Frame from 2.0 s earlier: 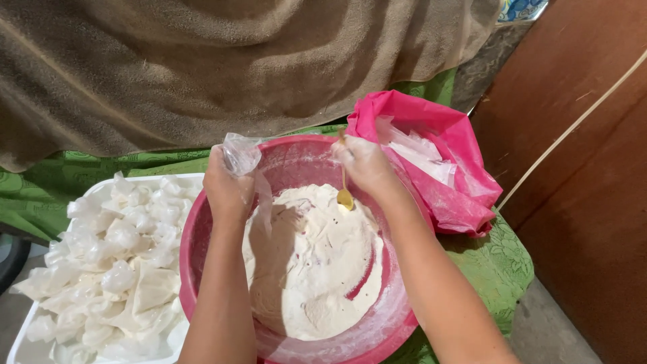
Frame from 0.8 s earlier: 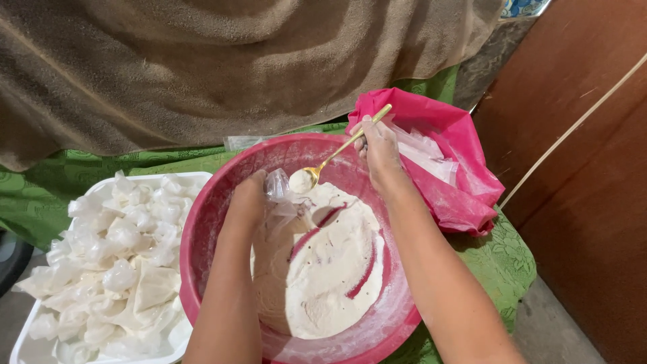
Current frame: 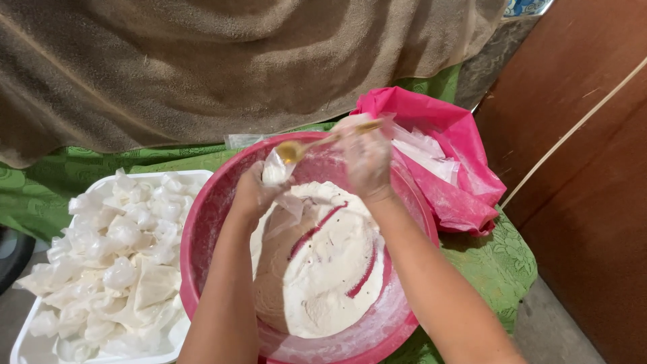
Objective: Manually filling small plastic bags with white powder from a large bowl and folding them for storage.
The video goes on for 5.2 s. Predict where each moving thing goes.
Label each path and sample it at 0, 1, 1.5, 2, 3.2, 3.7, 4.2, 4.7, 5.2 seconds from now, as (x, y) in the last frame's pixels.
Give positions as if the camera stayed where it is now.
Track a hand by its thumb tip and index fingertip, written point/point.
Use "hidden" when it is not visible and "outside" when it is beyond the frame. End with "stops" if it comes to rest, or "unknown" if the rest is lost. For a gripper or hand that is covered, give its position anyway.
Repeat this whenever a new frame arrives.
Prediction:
gold long-handled spoon: (326, 140) (329, 232) stops
small clear plastic bag: (279, 184) (300, 175) (306, 172) (283, 175) (289, 173) (304, 175) (167, 140) (174, 202) hidden
left hand: (298, 182)/(281, 174) (327, 182)/(324, 174) (320, 184)/(315, 190) (269, 182)/(264, 178) (293, 162)/(292, 158) (309, 184)/(310, 182) (171, 140)/(171, 148) (190, 191)/(181, 188) (199, 204)/(188, 190)
right hand: (344, 126)/(333, 135) (308, 149)/(307, 151) (330, 129)/(328, 128) (319, 169)/(321, 171) (291, 184)/(297, 174) (308, 170)/(306, 164) (306, 160)/(308, 160) (300, 163)/(300, 159) (428, 168)/(429, 151)

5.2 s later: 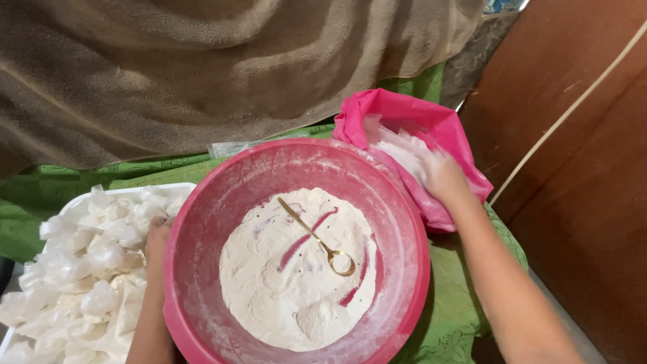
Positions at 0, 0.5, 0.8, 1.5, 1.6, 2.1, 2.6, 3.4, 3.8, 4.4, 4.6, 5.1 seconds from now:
gold long-handled spoon: (316, 238) (316, 238) (316, 238) (316, 238) (316, 238) (294, 220) (326, 161) (279, 218) (333, 159) (336, 150) (336, 151) (323, 160)
small clear plastic bag: hidden (401, 150) (397, 135) (253, 167) (251, 173) (258, 183) (233, 185) (241, 222) (244, 228) (254, 227) stops
left hand: (184, 216)/(172, 202) (165, 223)/(154, 207) (232, 187)/(224, 174) (249, 160)/(254, 162) (246, 158)/(250, 162) (259, 168)/(255, 165) (210, 151)/(224, 164) (232, 149)/(252, 175) (238, 167)/(248, 197) (263, 174)/(269, 201) stops
right hand: (415, 168)/(415, 152) (416, 158)/(420, 157) (417, 135)/(417, 138) (304, 253)/(301, 249) (317, 217)/(307, 215) (303, 236)/(302, 228) (328, 154)/(335, 161) (284, 217)/(284, 220) (355, 132)/(343, 145) (360, 124)/(347, 138) (361, 124)/(347, 137) (337, 135)/(329, 145)

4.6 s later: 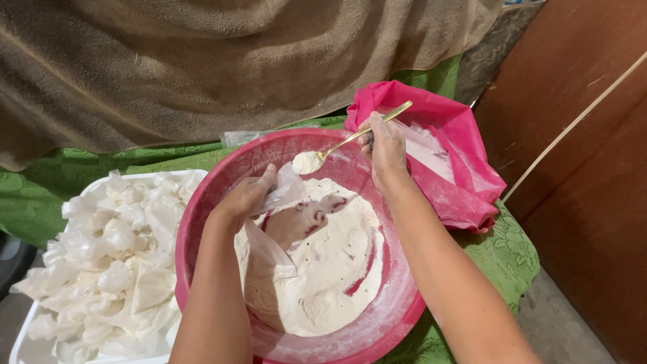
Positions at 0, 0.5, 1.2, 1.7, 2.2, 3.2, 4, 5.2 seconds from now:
gold long-handled spoon: (349, 140) (336, 148) (327, 154) (320, 150) (323, 152) (340, 153) (339, 145) (325, 236)
small clear plastic bag: (265, 214) (266, 218) (277, 211) (271, 222) (268, 222) (266, 220) (272, 221) (296, 183)
left hand: (274, 165)/(281, 193) (276, 164)/(283, 191) (277, 153)/(283, 153) (282, 173)/(287, 177) (275, 175)/(280, 178) (255, 152)/(266, 168) (275, 152)/(282, 171) (281, 141)/(290, 142)
right hand: (375, 113)/(361, 127) (351, 125)/(342, 135) (338, 141)/(322, 154) (330, 140)/(324, 153) (327, 141)/(326, 155) (357, 131)/(344, 139) (363, 121)/(349, 133) (316, 151)/(318, 126)

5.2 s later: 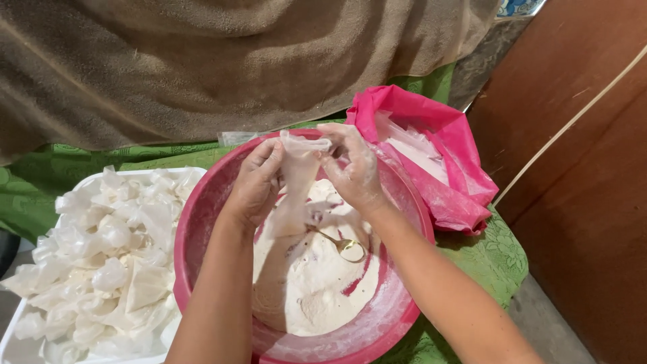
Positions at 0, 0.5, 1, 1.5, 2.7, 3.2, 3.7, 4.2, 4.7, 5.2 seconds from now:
small clear plastic bag: (296, 182) (301, 175) (297, 182) (284, 173) (294, 188) (300, 166) (307, 164) hidden hidden hidden
small clear plastic bag: hidden hidden hidden hidden hidden hidden hidden hidden (407, 127) (292, 148)
left hand: (282, 140)/(291, 142) (318, 178)/(320, 186) (303, 197)/(296, 189) (284, 156)/(283, 155) (291, 186)/(300, 175) (300, 165)/(299, 165) (307, 154)/(312, 168) (131, 271)/(120, 293) (153, 262)/(142, 271) (281, 138)/(299, 153)
right hand: (317, 151)/(321, 126) (330, 144)/(323, 125) (334, 164)/(327, 160) (301, 208)/(297, 208) (301, 189)/(298, 180) (307, 168)/(308, 164) (315, 156)/(315, 152) (424, 142)/(423, 137) (423, 125)/(421, 119) (299, 187)/(283, 184)

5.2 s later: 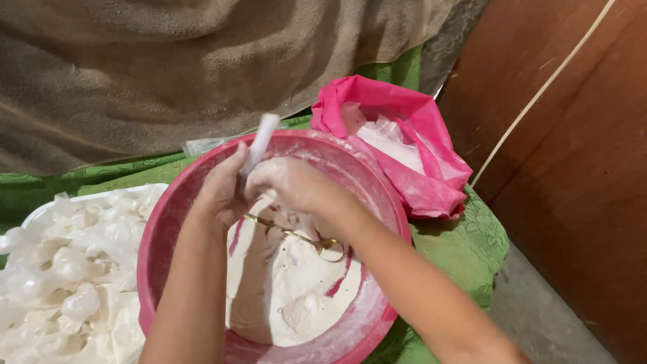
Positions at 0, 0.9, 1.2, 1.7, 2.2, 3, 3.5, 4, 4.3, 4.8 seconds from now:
gold long-handled spoon: (296, 235) (296, 235) (296, 235) (296, 235) (296, 235) (296, 235) (296, 235) (296, 235) (296, 235) (263, 228)
small clear plastic bag: (257, 154) (257, 166) (252, 189) (251, 182) (255, 183) (254, 182) (253, 187) (249, 183) (237, 185) (229, 208)
left hand: (243, 144)/(267, 157) (257, 174)/(258, 168) (243, 164)/(252, 167) (263, 195)/(256, 186) (267, 186)/(258, 189) (263, 195)/(253, 183) (267, 196)/(255, 184) (247, 164)/(244, 173) (233, 160)/(237, 178) (243, 162)/(242, 162)
right hand: (267, 194)/(250, 193) (258, 214)/(242, 214) (278, 150)/(277, 124) (283, 147)/(282, 122) (272, 165)/(264, 147) (274, 178)/(265, 150) (272, 180)/(259, 149) (275, 168)/(260, 126) (274, 178)/(264, 149) (281, 240)/(284, 235)

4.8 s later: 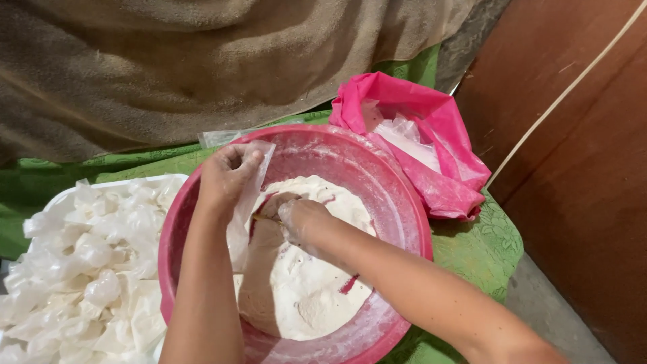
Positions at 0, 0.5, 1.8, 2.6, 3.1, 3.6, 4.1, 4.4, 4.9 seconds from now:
gold long-handled spoon: (275, 221) (315, 164) (343, 123) (326, 135) (313, 142) (326, 178) (315, 229) stops
small clear plastic bag: (246, 200) (234, 180) (253, 194) (253, 207) (260, 202) (257, 203) (276, 181) (288, 175) (265, 159)
left hand: (262, 154)/(260, 155) (228, 142)/(231, 168) (254, 155)/(263, 185) (260, 148)/(272, 181) (250, 145)/(285, 168) (242, 130)/(267, 148) (263, 132)/(276, 129) (316, 193)/(302, 181) (251, 165)/(246, 163)
right hand: (292, 234)/(294, 229) (315, 137)/(319, 142) (370, 99)/(362, 101) (346, 105)/(336, 111) (327, 122)/(314, 126) (325, 130)/(323, 136) (283, 151)/(284, 136) (295, 136)/(302, 135) (316, 171)/(310, 168)

